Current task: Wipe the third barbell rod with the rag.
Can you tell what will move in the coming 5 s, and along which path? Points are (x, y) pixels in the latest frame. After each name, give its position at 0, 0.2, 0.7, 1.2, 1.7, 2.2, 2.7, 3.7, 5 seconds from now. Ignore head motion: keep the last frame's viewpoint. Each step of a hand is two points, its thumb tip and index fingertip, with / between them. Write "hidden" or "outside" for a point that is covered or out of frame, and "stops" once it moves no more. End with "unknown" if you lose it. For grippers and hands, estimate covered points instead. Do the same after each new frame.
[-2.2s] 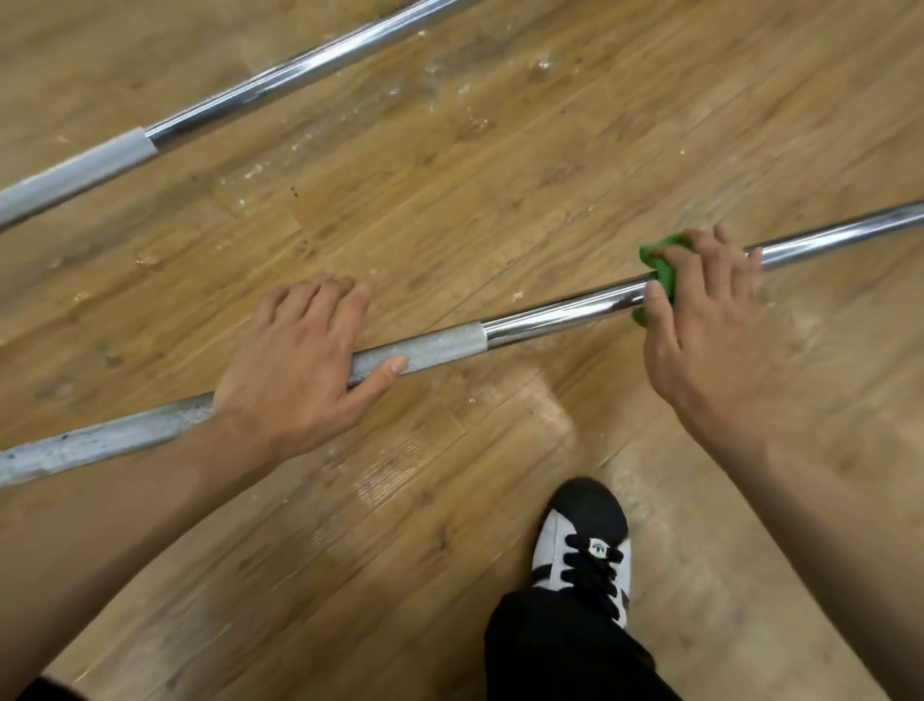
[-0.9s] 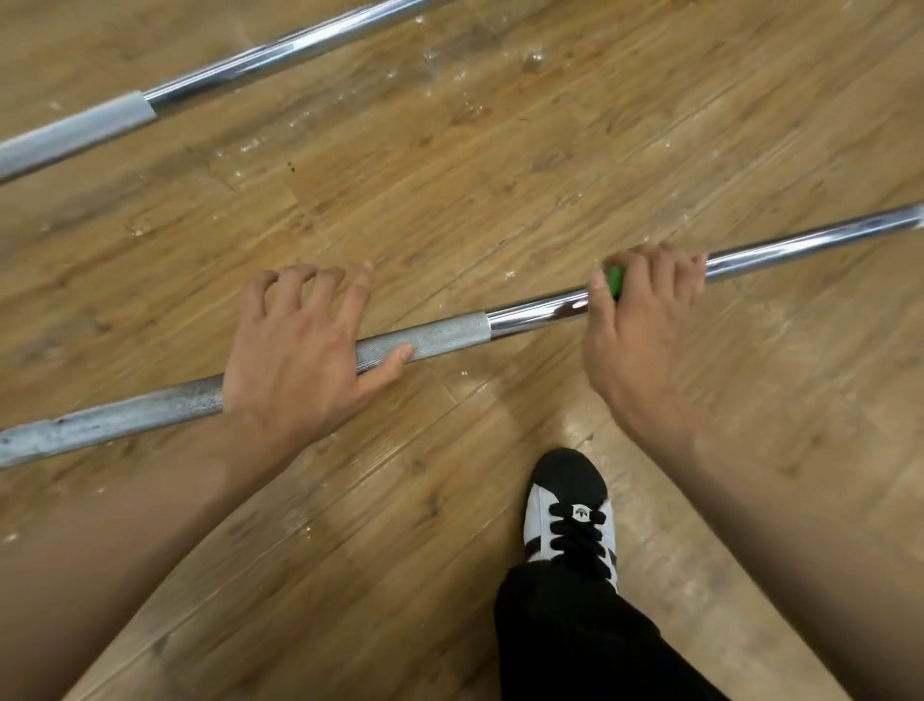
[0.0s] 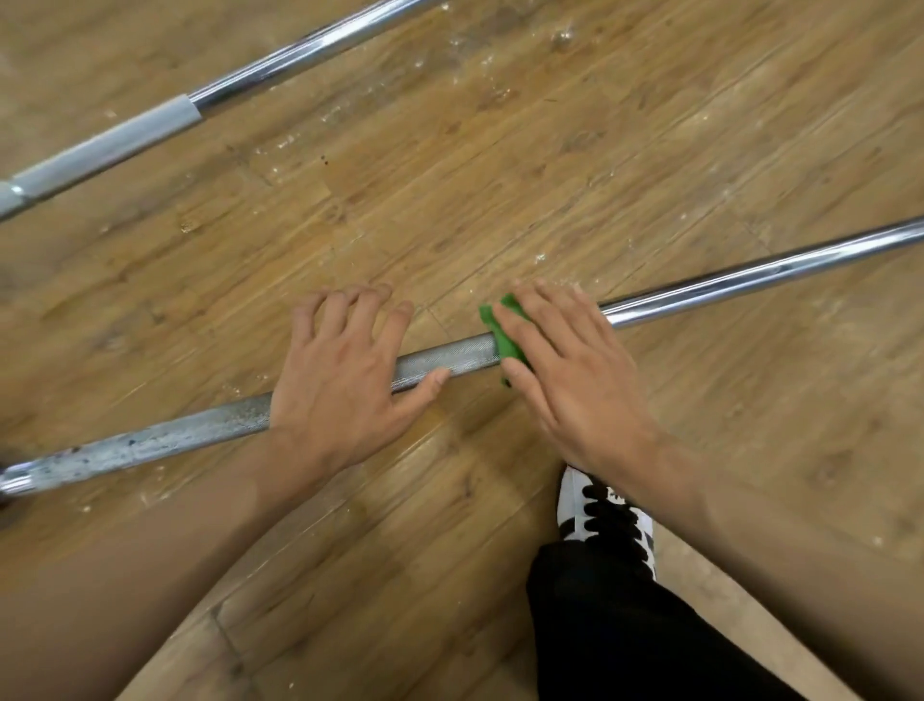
green rag with black loop: (514, 330) (578, 316) (529, 331) (494, 315) (544, 274) (599, 216) (592, 210) (580, 192) (647, 170)
left hand: (440, 360)/(393, 307) (377, 369)/(335, 319) (360, 363)/(325, 322) (369, 353)/(323, 317) (354, 311)/(317, 278) (349, 283)/(312, 258) (346, 247)/(308, 256) (454, 292)/(477, 213) (464, 313)/(479, 210)
right hand: (504, 350)/(503, 307) (582, 287)/(582, 303) (539, 332)/(532, 302) (472, 325)/(476, 288) (538, 264)/(542, 239) (582, 231)/(581, 193) (572, 220)/(571, 195) (572, 203)/(566, 169) (637, 181)/(637, 139)

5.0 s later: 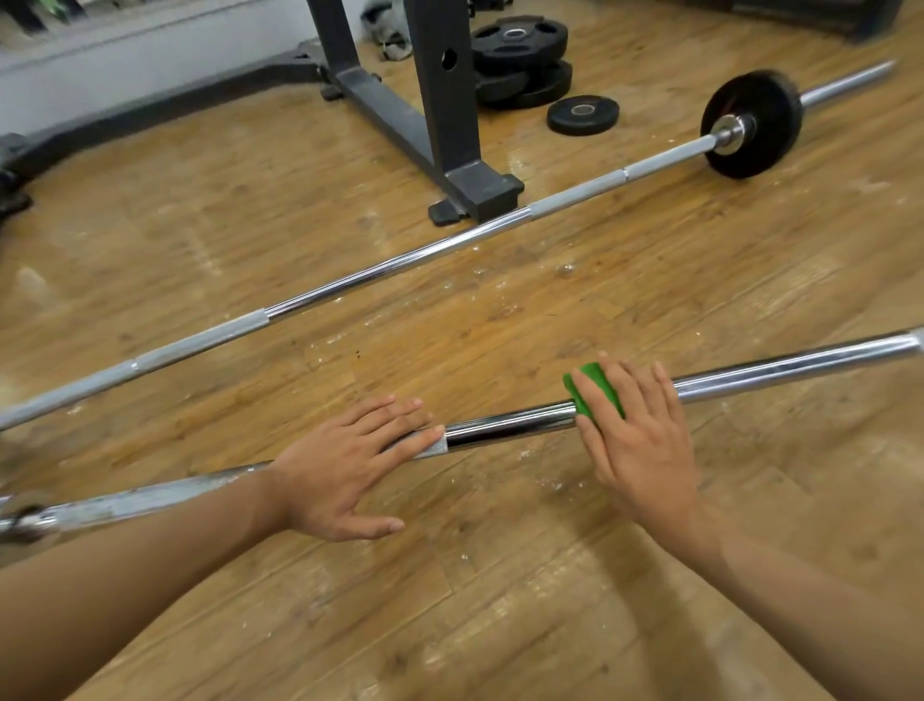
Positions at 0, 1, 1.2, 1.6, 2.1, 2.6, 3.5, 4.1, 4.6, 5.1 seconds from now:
green rag with black loop: (596, 392) (469, 426) (643, 385) (479, 417) (559, 404) (601, 411) (503, 519) (512, 556) (566, 538) (593, 511)
left hand: (409, 513)/(436, 417) (412, 514)/(425, 417) (413, 516)/(430, 413) (413, 514)/(426, 412) (415, 517)/(430, 409) (416, 536)/(432, 423) (427, 653)/(440, 519) (424, 691)/(451, 556) (471, 652)/(517, 550) (477, 625)/(520, 532)
right hand: (584, 402)/(587, 364) (467, 448)/(460, 397) (631, 400)/(639, 355) (456, 439)/(454, 391) (538, 414)/(548, 371) (591, 400)/(596, 396) (479, 525)/(491, 512) (509, 573)/(503, 522) (544, 552)/(541, 517) (583, 528)/(576, 484)

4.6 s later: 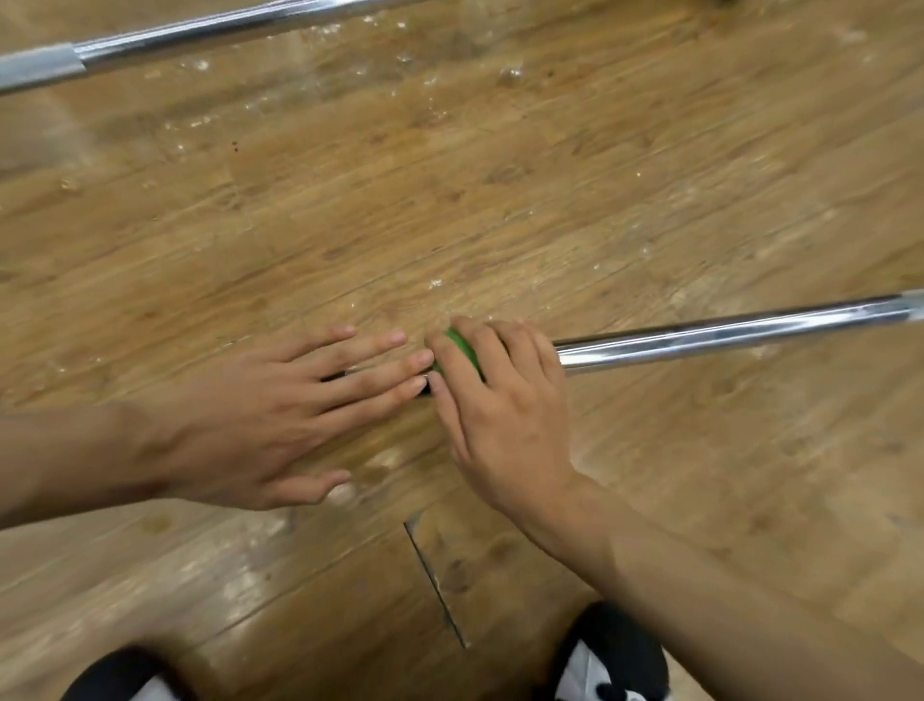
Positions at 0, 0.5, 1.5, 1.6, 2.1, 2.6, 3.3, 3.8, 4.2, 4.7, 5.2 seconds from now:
green rag with black loop: (465, 351) (497, 327) (609, 240) (504, 248) (539, 212) (573, 181) (468, 199) (572, 203) (643, 243) (550, 286) (470, 341)
left hand: (354, 456)/(411, 363) (360, 431)/(415, 343) (357, 360)/(408, 257) (358, 352)/(406, 249) (355, 325)/(401, 214) (350, 298)/(400, 196) (352, 304)/(404, 194) (355, 328)/(407, 211) (355, 365)/(406, 247) (359, 406)/(411, 299) (366, 461)/(420, 346)
right hand: (438, 362)/(440, 331) (484, 341)/(484, 300) (591, 245)/(595, 232) (480, 259)/(486, 236) (524, 208)/(531, 196) (550, 188)/(561, 166) (448, 198)/(454, 189) (549, 188)/(549, 209) (652, 219)/(642, 216) (551, 283)/(548, 258) (443, 346)/(446, 320)

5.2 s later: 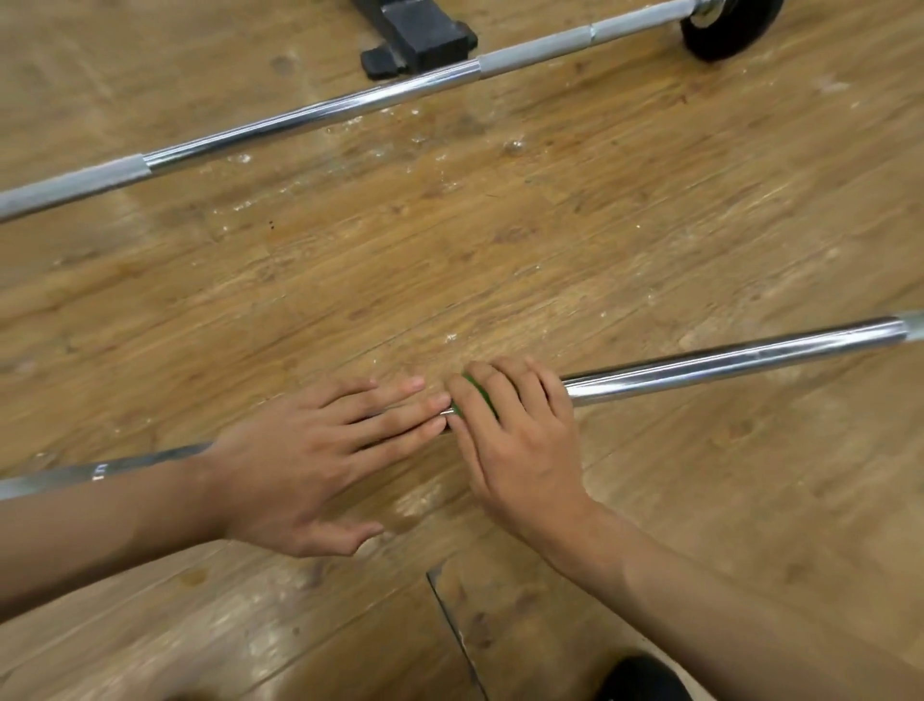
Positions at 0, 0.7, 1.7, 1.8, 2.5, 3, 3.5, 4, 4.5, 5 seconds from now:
green rag with black loop: (482, 395) (493, 396) (637, 323) (642, 321) (653, 300) (664, 299) (700, 289) (823, 273) (820, 296) (828, 298)
left hand: (389, 512)/(436, 402) (390, 525)/(435, 408) (379, 462)/(424, 355) (381, 456)/(428, 351) (546, 402)/(585, 318) (557, 403)/(589, 313) (557, 409)/(598, 312) (564, 418)/(604, 312) (584, 433)/(607, 322) (621, 402)/(656, 327)
right hand: (457, 400)/(460, 375) (488, 414)/(487, 367) (617, 349)/(634, 286) (625, 347)/(635, 284) (647, 303)/(641, 295) (654, 300)/(645, 284) (697, 283)/(685, 274) (819, 241)/(804, 270) (840, 267)/(809, 272) (812, 309)/(814, 263)

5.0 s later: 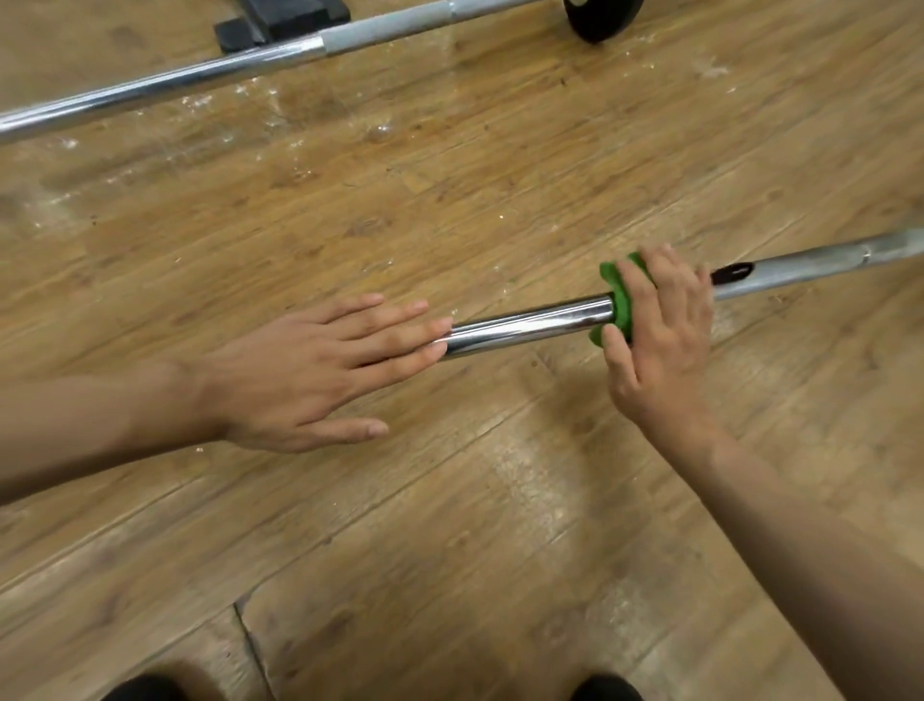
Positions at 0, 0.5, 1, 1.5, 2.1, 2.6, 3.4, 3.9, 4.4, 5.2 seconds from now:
green rag with black loop: (627, 296) (592, 278) (553, 235) (533, 208) (576, 213) (616, 258) (530, 436) (588, 451) (571, 408) (595, 313)
left hand: (393, 417)/(440, 333) (391, 378)/(433, 301) (379, 326)/(416, 239) (375, 306)/(410, 204) (375, 318)/(413, 209) (391, 385)/(427, 272) (421, 550)/(465, 434) (423, 576)/(473, 472) (417, 526)/(461, 422) (405, 449)/(442, 329)
right hand: (604, 309)/(622, 258) (565, 309)/(579, 238) (529, 255)/(546, 192) (502, 236)/(531, 171) (558, 191)/(573, 183) (596, 243)/(609, 235) (494, 420)/(513, 413) (577, 434)/(569, 427) (550, 371)/(560, 383) (590, 298)/(594, 277)

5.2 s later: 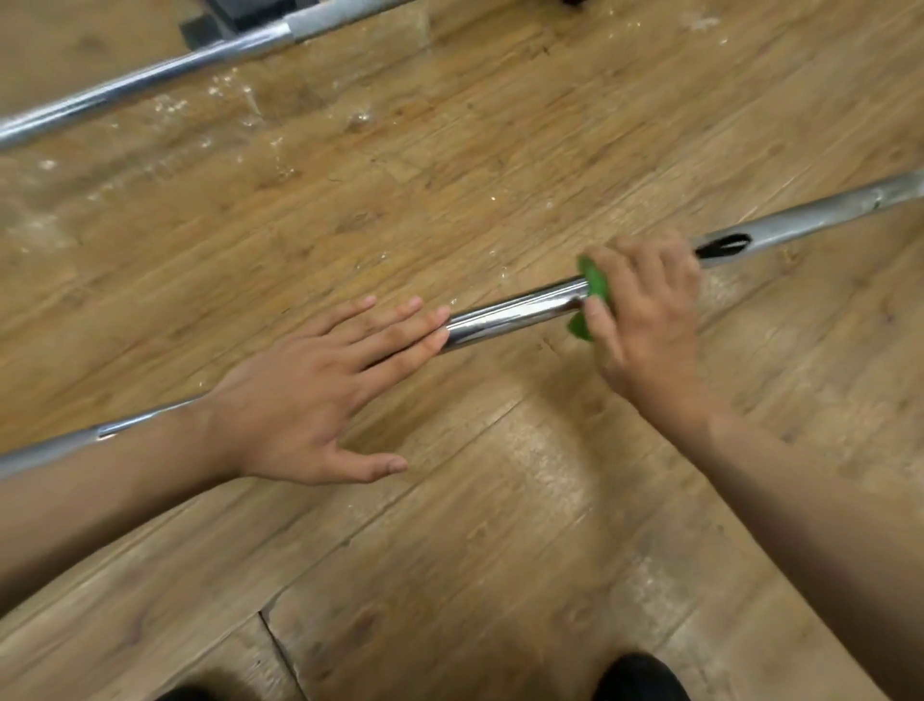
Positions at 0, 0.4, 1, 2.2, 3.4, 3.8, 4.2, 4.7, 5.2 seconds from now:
green rag with black loop: (598, 292) (478, 293) (561, 253) (621, 231) (635, 239) (638, 234) (820, 188) (741, 198) (812, 185)
left hand: (412, 448)/(440, 322) (397, 411)/(429, 294) (392, 372)/(421, 270) (400, 368)/(417, 261) (489, 344)/(524, 243) (586, 351)/(608, 239) (609, 315)/(639, 223) (636, 313)/(661, 215) (635, 308)/(659, 217)
right hand: (592, 277)/(594, 254) (460, 312)/(467, 272) (540, 256)/(557, 213) (610, 236)/(631, 193) (634, 235)/(620, 223) (641, 228)/(625, 212) (839, 181)/(818, 158) (716, 197)/(703, 192) (810, 156)/(790, 180)

